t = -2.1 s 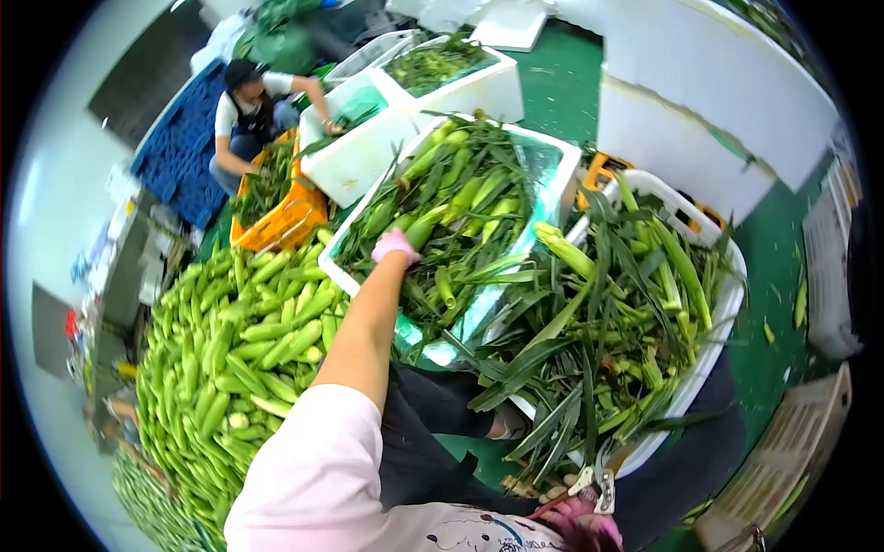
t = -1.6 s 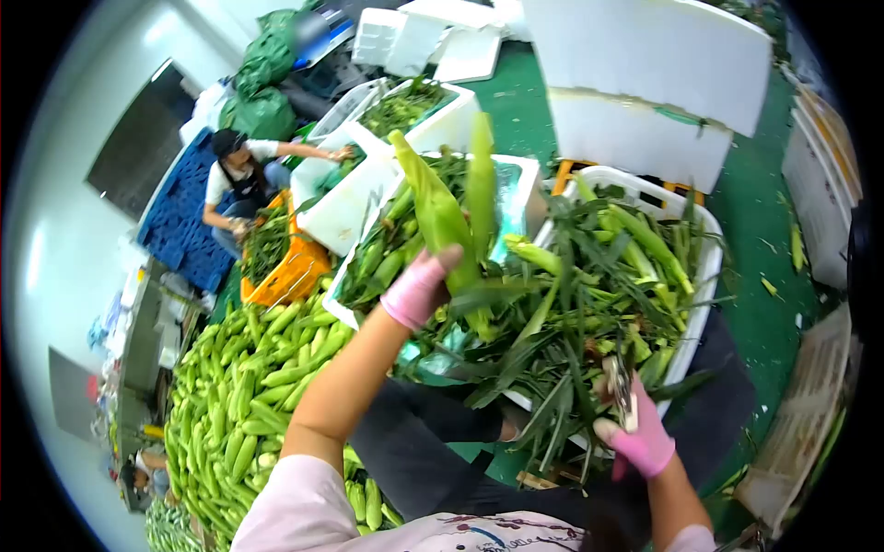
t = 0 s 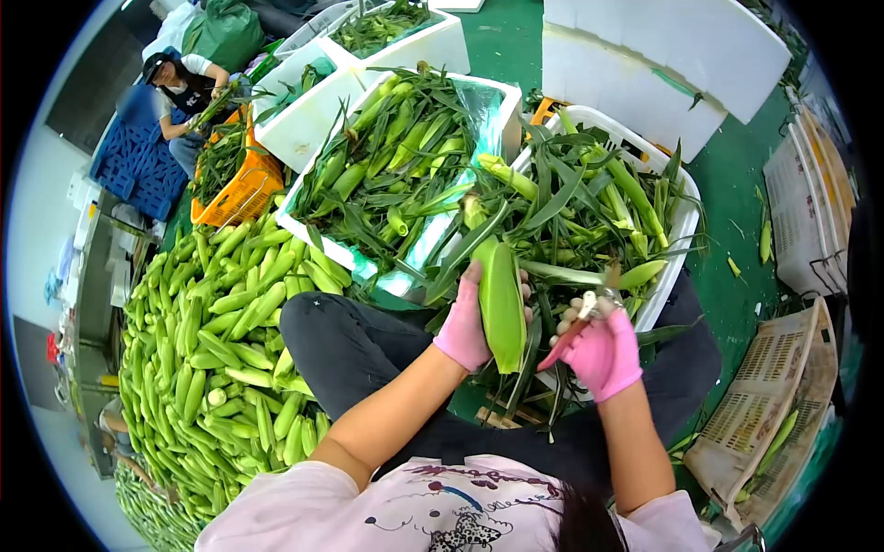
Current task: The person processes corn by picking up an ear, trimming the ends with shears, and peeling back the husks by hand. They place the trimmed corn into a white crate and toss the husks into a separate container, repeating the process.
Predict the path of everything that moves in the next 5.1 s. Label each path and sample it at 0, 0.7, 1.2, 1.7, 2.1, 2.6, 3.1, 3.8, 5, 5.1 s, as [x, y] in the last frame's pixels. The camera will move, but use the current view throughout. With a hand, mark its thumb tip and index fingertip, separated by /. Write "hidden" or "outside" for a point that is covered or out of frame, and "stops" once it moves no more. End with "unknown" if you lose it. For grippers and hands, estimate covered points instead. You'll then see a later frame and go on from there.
pruning shears with pink handles: [587, 312] hidden hidden [586, 371] [553, 364] [569, 366] [572, 328] [529, 344] [581, 416] [584, 412]
ear of corn in green husk: [501, 304] [462, 311] [579, 288] [551, 284] [498, 335] [511, 342] [507, 324] [465, 340] hidden hidden
left hand: [471, 260]/[524, 277] [446, 282]/[486, 278] [561, 344]/[548, 296] [545, 310]/[544, 262] [506, 362]/[517, 318] [501, 375]/[527, 335] [502, 327]/[513, 294] [497, 410]/[515, 365] [340, 195]/[330, 179] [342, 194]/[333, 183]
right hand: [593, 309]/[574, 308] [482, 293]/[464, 304] [562, 352]/[537, 365] [557, 397]/[586, 346] [536, 384]/[546, 341] [554, 400]/[555, 373] [546, 345]/[535, 328] [486, 382]/[495, 337] [541, 411]/[524, 400] [549, 410]/[531, 398]

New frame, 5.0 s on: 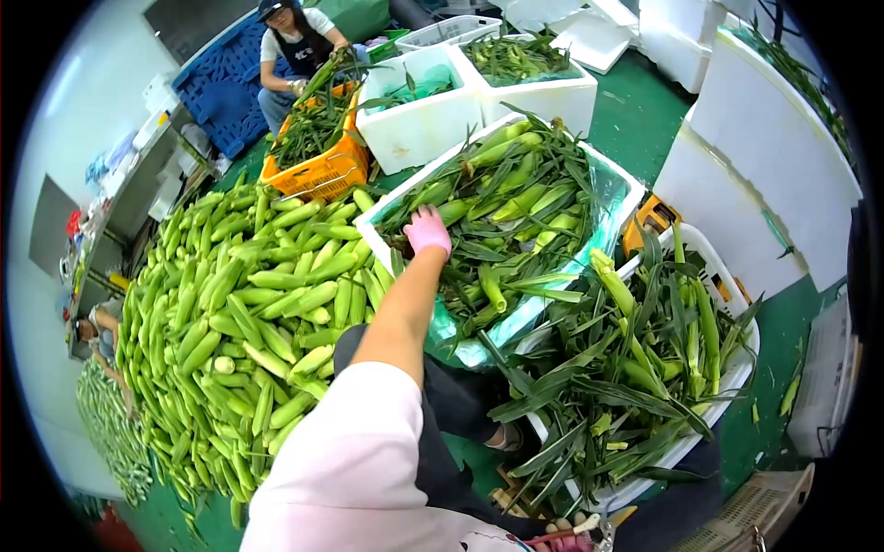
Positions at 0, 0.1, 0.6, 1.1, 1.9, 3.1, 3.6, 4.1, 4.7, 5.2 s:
pruning shears with pink handles: [594, 533] [597, 530] [627, 492] [653, 482] [685, 423] [650, 482] [619, 494] [673, 514] [482, 549] [523, 532]
ear of corn in green husk: [447, 214] [449, 213] [534, 293] [621, 462] [548, 351] [606, 459] [611, 472] [609, 506] [521, 496] [256, 344]
left hand: [435, 228]/[429, 206] [436, 227]/[431, 210] [527, 307]/[552, 274] [609, 496]/[641, 446] [533, 345]/[546, 325] [596, 428]/[613, 446] [591, 471]/[588, 466] [579, 464]/[572, 496] [520, 460]/[551, 483] [264, 353]/[267, 337]
right hand: [564, 521]/[548, 503] [570, 521]/[555, 502] [607, 527]/[608, 471] [643, 503]/[668, 456] [709, 414]/[696, 416] [624, 495]/[634, 474] [603, 496]/[630, 478] [659, 531]/[662, 497] outside/[501, 527] [493, 527]/[499, 488]

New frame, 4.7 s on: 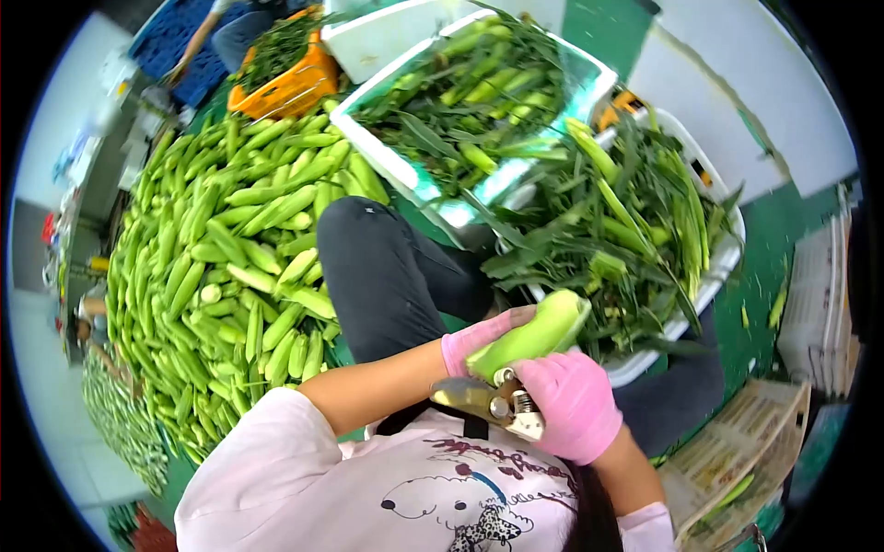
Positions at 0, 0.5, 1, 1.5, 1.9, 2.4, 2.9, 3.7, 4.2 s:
pruning shears with pink handles: [500, 404] [540, 390] [566, 380] [596, 356] [595, 364] [621, 375] [703, 292] [671, 320] [703, 328]
ear of corn in green husk: [532, 338] [238, 238] hidden hidden hidden hidden hidden hidden hidden
ear of corn in green husk: hidden hidden hidden [409, 84] [409, 93] [573, 170] [632, 219] [629, 268] [585, 247]
left hand: [523, 300]/[559, 331] [247, 244]/[250, 230] [359, 74]/[364, 67] [410, 95]/[394, 89] [405, 115]/[384, 98] [552, 195]/[571, 203] [629, 282]/[621, 237] [597, 296]/[618, 245] [580, 275]/[596, 219]
right hand: [514, 411]/[518, 370] [507, 382]/[505, 342] [548, 391]/[534, 362] [569, 363]/[550, 347] [573, 370]/[556, 350] [607, 398]/[610, 356] [692, 293]/[710, 284] [664, 342]/[675, 298] [712, 352]/[693, 320]

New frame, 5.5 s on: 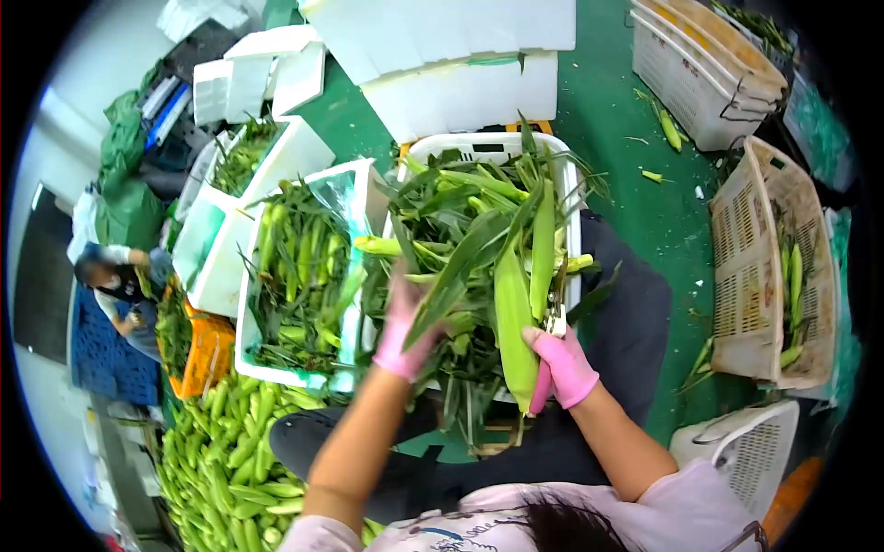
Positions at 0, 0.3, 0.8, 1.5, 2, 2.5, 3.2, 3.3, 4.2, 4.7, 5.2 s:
pruning shears with pink handles: [552, 328] [494, 379] [512, 383] [493, 362] [471, 414] [450, 456] [495, 408] [490, 410] [500, 391] [517, 382] [502, 381]
ear of corn in green husk: [515, 328] [446, 368] [408, 373] [421, 399] [372, 467] hidden hidden hidden hidden hidden hidden
ear of corn in green husk: hidden hidden hidden hidden hidden hidden hidden hidden hidden [332, 261] [348, 313]
left hand: [449, 292]/[427, 262] [422, 334]/[456, 336] [387, 346]/[431, 347] [414, 405]/[436, 366] [348, 443]/[385, 440] [177, 509]/[175, 498] [309, 329]/[303, 315] [330, 314]/[316, 302] [458, 223]/[448, 192] [327, 248]/[341, 251] [329, 312]/[360, 302]
right hand: [528, 336]/[525, 314] [482, 405]/[491, 357] [503, 410]/[508, 367] [488, 395]/[482, 383] [450, 459]/[438, 439] [435, 469]/[428, 456] [496, 436]/[479, 431] [496, 438]/[479, 432] [508, 422]/[484, 401] [513, 410]/[493, 394] [503, 422]/[482, 387]

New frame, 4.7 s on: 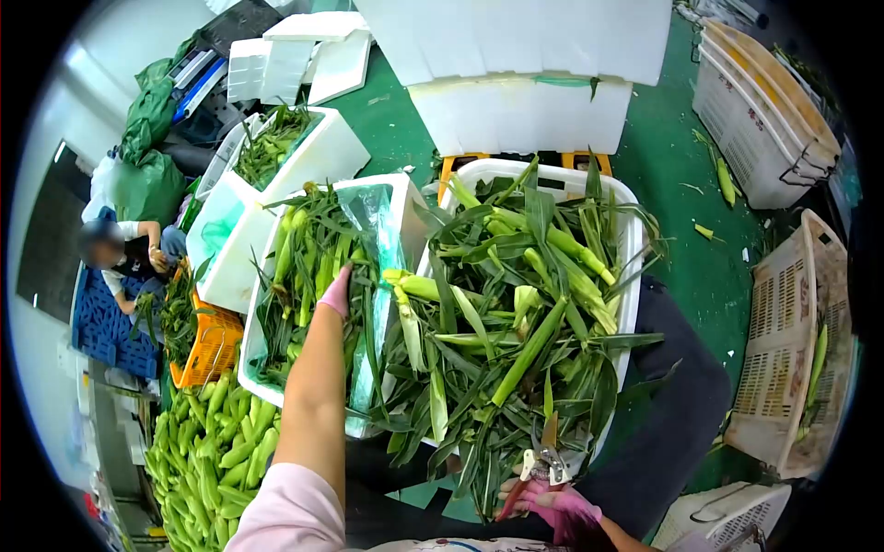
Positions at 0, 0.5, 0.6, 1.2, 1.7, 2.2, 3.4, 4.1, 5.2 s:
pruning shears with pink handles: [544, 465] [534, 478] [540, 476] [569, 429] [558, 460] [555, 453] [475, 481] [514, 254] [526, 431]
ear of corn in green husk: [355, 283] [373, 387] [403, 338] [476, 426] [443, 456] [418, 424] hidden hidden hidden
ear of corn with long leaves: hidden hidden hidden hidden hidden hidden [460, 400] [361, 428] [448, 425]
left hand: [351, 269]/[365, 273] [349, 387]/[387, 374] [394, 341]/[427, 333] [501, 455]/[498, 387] [423, 467]/[467, 426] [397, 418]/[436, 380] [435, 402]/[451, 370] [340, 443]/[377, 423] [461, 463]/[448, 410]
right hand: [535, 496]/[515, 470] [527, 521]/[509, 475] [529, 524]/[516, 469] [554, 472]/[553, 409] [554, 497]/[532, 473] [540, 484]/[524, 454] [462, 509]/[449, 478] [533, 255]/[532, 249] [507, 472]/[513, 404]

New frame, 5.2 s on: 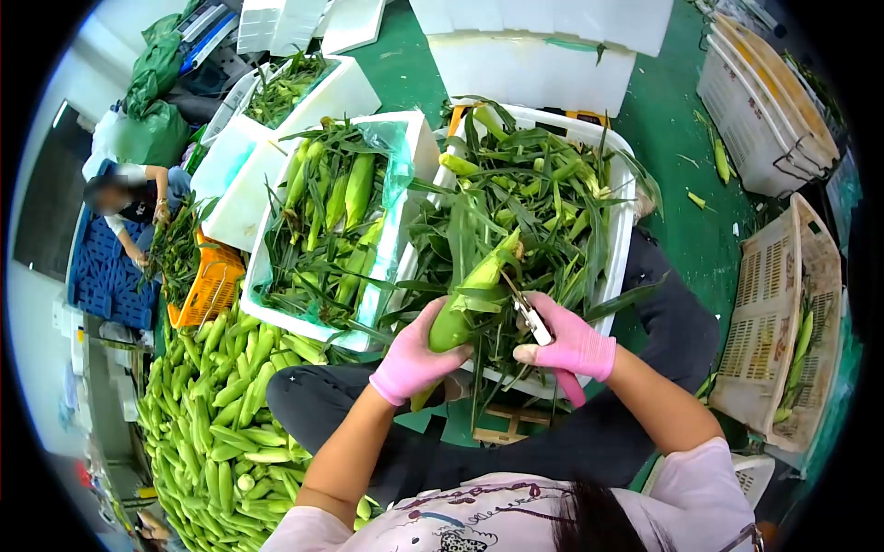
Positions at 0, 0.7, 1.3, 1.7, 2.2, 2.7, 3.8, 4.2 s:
pruning shears with pink handles: [533, 320] [538, 394] [543, 352] [529, 377] [532, 309] [601, 291] [608, 294] hidden
ear of corn with long leaves: [460, 312] [476, 287] [498, 302] [401, 372] [425, 360] [382, 312] [557, 314] [664, 294]
left hand: [472, 350]/[460, 300] [458, 267]/[458, 254] [443, 282]/[470, 279] [369, 307]/[419, 287] [409, 320]/[429, 316] [337, 274]/[374, 274] [493, 249]/[505, 252] [455, 246]/[455, 239]
right hand: [517, 357]/[520, 299] [524, 421]/[512, 385] [522, 375]/[540, 327] [561, 414]/[498, 398] [522, 331]/[509, 315] [573, 310]/[566, 282] [580, 318]/[558, 290] [717, 280]/[694, 257]

